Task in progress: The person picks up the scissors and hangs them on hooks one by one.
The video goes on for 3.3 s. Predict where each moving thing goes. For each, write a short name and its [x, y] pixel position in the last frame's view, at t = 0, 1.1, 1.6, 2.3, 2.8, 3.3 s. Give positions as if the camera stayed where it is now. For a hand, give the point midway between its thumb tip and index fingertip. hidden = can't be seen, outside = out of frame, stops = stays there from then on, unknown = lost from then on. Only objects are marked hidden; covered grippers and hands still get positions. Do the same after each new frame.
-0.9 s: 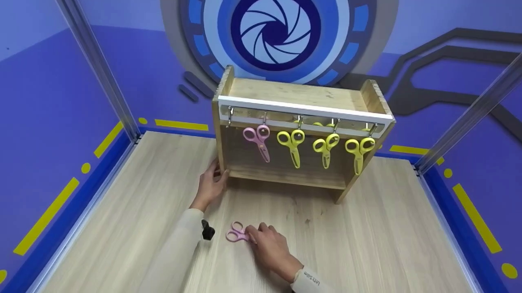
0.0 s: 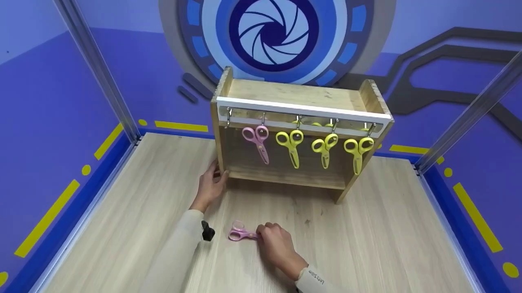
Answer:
pink scissors: [245, 234] [245, 177] [232, 146] [231, 143] stops
right hand: [262, 238] [259, 187] [245, 163] [242, 160] [240, 161] [238, 162]

